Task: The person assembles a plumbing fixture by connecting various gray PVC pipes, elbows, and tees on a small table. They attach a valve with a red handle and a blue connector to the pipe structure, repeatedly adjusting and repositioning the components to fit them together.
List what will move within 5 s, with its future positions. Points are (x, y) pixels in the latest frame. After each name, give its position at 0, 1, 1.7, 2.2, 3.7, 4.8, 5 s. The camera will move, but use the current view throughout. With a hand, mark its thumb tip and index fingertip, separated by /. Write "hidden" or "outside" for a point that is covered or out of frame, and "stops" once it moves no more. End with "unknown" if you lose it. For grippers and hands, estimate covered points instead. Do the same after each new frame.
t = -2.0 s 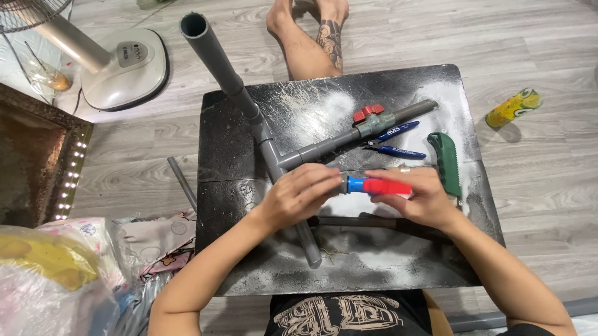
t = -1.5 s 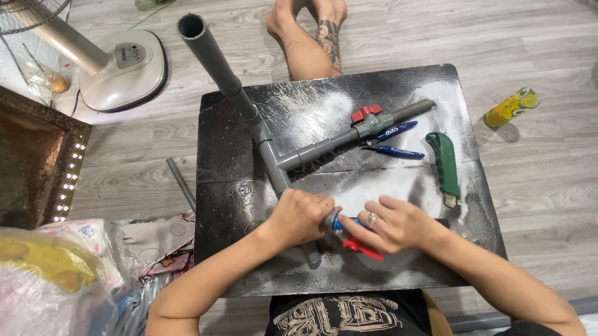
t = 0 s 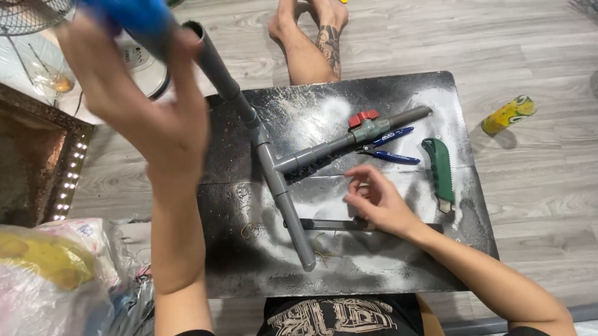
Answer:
gray PVC pipe assembly with tee and valve: (275, 168) (275, 168) (275, 168) (275, 168) (274, 168) (241, 151) (233, 142)
blue valve with red handle: (126, 13) outside (163, 6) (163, 9) (171, 5) hidden hidden
gray PVC threaded adapter: (159, 39) (178, 22) (180, 28) (180, 29) (191, 31) (167, 6) hidden
short gray PVC pipe: (209, 58) (209, 58) hidden hidden (216, 72) (181, 37) (157, 24)
left hand: (196, 33)/(157, 13) (213, 14)/outside (209, 24)/(166, 6) (212, 27)/(168, 9) (271, 126)/(257, 127) (231, 87)/(218, 101) (212, 81)/(202, 97)
right hand: (347, 201)/(343, 177) (337, 209)/(333, 200) (338, 210)/(337, 209) (339, 211)/(337, 211) (339, 212)/(336, 210) stops

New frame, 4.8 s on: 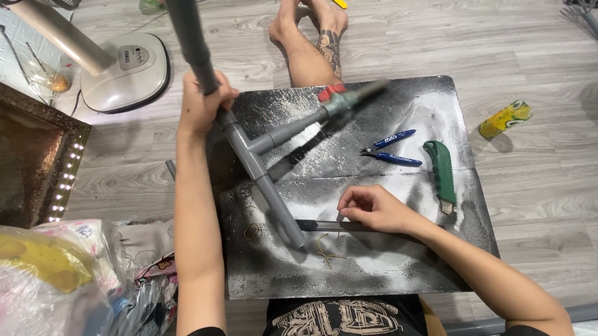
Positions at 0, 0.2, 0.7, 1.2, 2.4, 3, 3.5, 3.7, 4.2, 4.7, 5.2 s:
gray PVC pipe assembly with tee and valve: (247, 151) (239, 142) (238, 118) (211, 119) (215, 125) (222, 121) (214, 113) (203, 115) (195, 161) (256, 155) (270, 163)
blue valve with red handle: hidden hidden hidden hidden (530, 160) (503, 143) (500, 158) (536, 155) (394, 154) (375, 177) (368, 186)
gray PVC threaded adapter: (178, 5) hidden hidden hidden (461, 158) (453, 145) (445, 154) (483, 149) (359, 171) (341, 192) (337, 203)
short gray PVC pipe: (190, 35) (166, 22) (165, 6) (255, 19) (386, 151) (390, 143) (378, 144) (413, 135) (318, 185) (305, 204) (303, 217)
left hand: (238, 87)/(225, 100) (219, 80)/(208, 96) (184, 65)/(187, 78) (158, 48)/(168, 86) (267, 87)/(239, 116) (270, 83)/(260, 108) (261, 75)/(236, 107) (245, 79)/(213, 104) (116, 78)/(118, 87) (250, 85)/(239, 96) (268, 90)/(264, 114)
right hand: (343, 213)/(340, 212) (342, 212)/(340, 208) (343, 217)/(337, 202) (344, 214)/(339, 202) (538, 181)/(543, 151) (518, 152)/(504, 140) (515, 175)/(504, 161) (547, 171)/(529, 158) (402, 155)/(396, 156) (380, 171)/(382, 175) (374, 178)/(375, 181)

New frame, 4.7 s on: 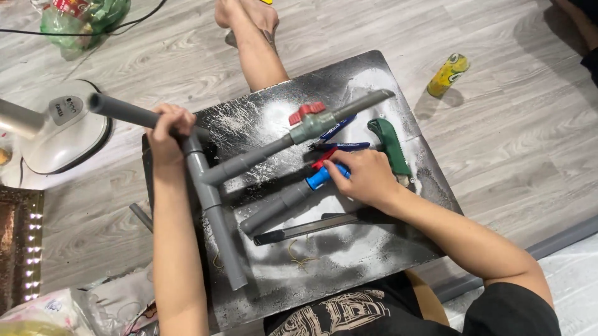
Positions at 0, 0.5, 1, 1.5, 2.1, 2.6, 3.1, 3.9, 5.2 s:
gray PVC pipe assembly with tee and valve: (205, 179) (220, 183) stops
blue valve with red handle: (325, 170) (322, 180) (321, 181) (323, 184) (321, 184) (321, 184) (321, 184) (322, 187) (351, 139)
gray PVC threaded adapter: (296, 193) (296, 205) (296, 206) (298, 207) (297, 207) (298, 207) (297, 207) (298, 212) (316, 169)
short gray PVC pipe: (263, 216) (265, 228) (264, 228) (264, 231) (264, 232) (264, 231) (264, 233) (268, 239) (276, 195)
left hand: (178, 111)/(171, 125) (196, 111)/(201, 135) (200, 111)/(206, 135) (201, 112)/(207, 134) (201, 112)/(206, 134) (203, 112)/(207, 131) (205, 120)/(207, 130) (202, 123)/(206, 127) (272, 205)/(264, 192)
right hand: (327, 163)/(332, 166) (325, 171)/(329, 172) (325, 173)/(331, 173) (318, 176)/(335, 179) (318, 177)/(335, 179) (319, 177)/(335, 179) (319, 178)/(335, 179) (317, 179)/(333, 177) (366, 116)/(347, 133)

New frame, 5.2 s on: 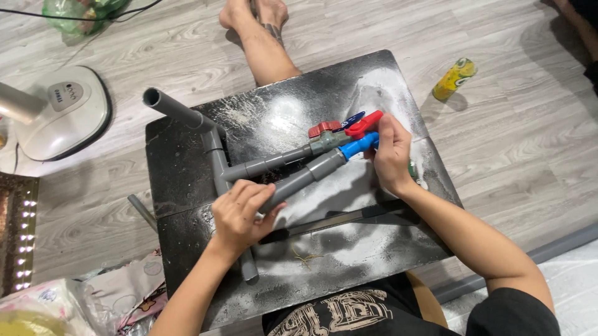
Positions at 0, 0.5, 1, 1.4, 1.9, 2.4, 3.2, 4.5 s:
blue valve with red handle: (363, 136) (346, 180) (346, 197) (375, 187) (342, 206) (337, 223) (332, 217) (337, 217)
gray PVC threaded adapter: (326, 164) (305, 184) (305, 192) (328, 168) (302, 198) (293, 224) (293, 212) (294, 228)
short gray PVC pipe: (285, 189) (274, 185) (271, 195) (275, 196) (282, 188) stops
left hand: (279, 199)/(273, 184) (268, 180)/(271, 166) (281, 202)/(261, 192) (275, 203)/(269, 190) (303, 212)/(295, 177) (302, 228)/(296, 216) (299, 211)/(293, 203) (298, 244)/(280, 220)
right hand: (381, 114)/(360, 130) (326, 198)/(309, 175) (335, 197)/(311, 193) (350, 179)/(337, 171) (331, 204)/(310, 187) (322, 230)/(320, 212) (324, 212)/(317, 208) (321, 233)/(318, 211)

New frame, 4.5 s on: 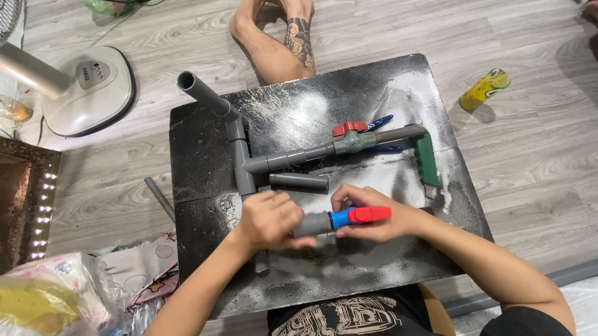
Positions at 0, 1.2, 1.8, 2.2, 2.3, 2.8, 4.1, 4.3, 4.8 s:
blue valve with red handle: (355, 217) (357, 207) (359, 202) (371, 181) (370, 183) (367, 183) (369, 177) (372, 177) (367, 180)
gray PVC threaded adapter: (312, 224) (310, 204) (306, 202) (337, 289) (339, 293) (348, 310) (334, 244) (344, 246) (303, 187)
short gray PVC pipe: (299, 182) (299, 182) hidden hidden hidden hidden (323, 279) (311, 271) hidden
left hand: (315, 239)/(298, 215) (309, 216)/(306, 182) (308, 210)/(302, 194) (330, 291)/(340, 273) (328, 310)/(359, 291) (342, 320)/(337, 295) (354, 256)/(358, 258) (344, 235)/(356, 237) (314, 200)/(309, 172)
right hand: (338, 231)/(336, 209) (337, 216)/(341, 197) (339, 209)/(344, 192) (353, 191)/(361, 169) (352, 194)/(360, 171) (350, 195)/(357, 173) (350, 187)/(357, 166) (353, 186)/(360, 165) (348, 188)/(355, 169)

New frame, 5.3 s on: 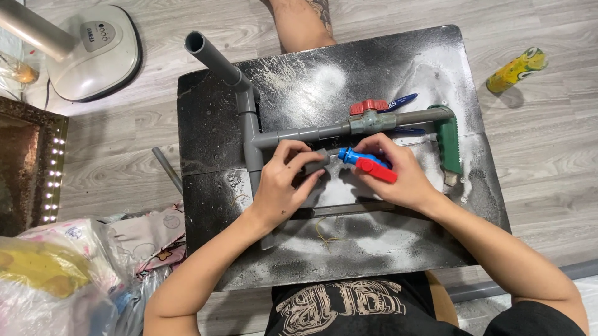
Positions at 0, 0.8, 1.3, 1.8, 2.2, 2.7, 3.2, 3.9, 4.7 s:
blue valve with red handle: (366, 163) (363, 177) (360, 188) (368, 171) (358, 186) (362, 185) (375, 163) (376, 157) (372, 163)
gray PVC threaded adapter: (316, 161) (319, 170) (318, 181) (320, 172) (314, 177) (315, 174) (329, 179) (329, 167) (329, 174)
short gray PVC pipe: hidden (286, 216) (291, 209) (290, 208) (290, 208) (284, 212) (299, 194) hidden hidden
left hand: (320, 168)/(322, 156) (325, 170)/(324, 157) (316, 163)/(319, 175) (323, 175)/(328, 164) (320, 170)/(316, 159) (323, 174)/(322, 161) (335, 196)/(319, 166) (323, 179)/(328, 164) (326, 188)/(330, 158)
right hand: (359, 174)/(359, 151) (357, 185)/(349, 172) (355, 193)/(349, 182) (359, 183)/(358, 166) (352, 191)/(345, 180) (352, 188)/(347, 169) (368, 170)/(362, 160) (367, 168)/(360, 152) (366, 170)/(361, 164)

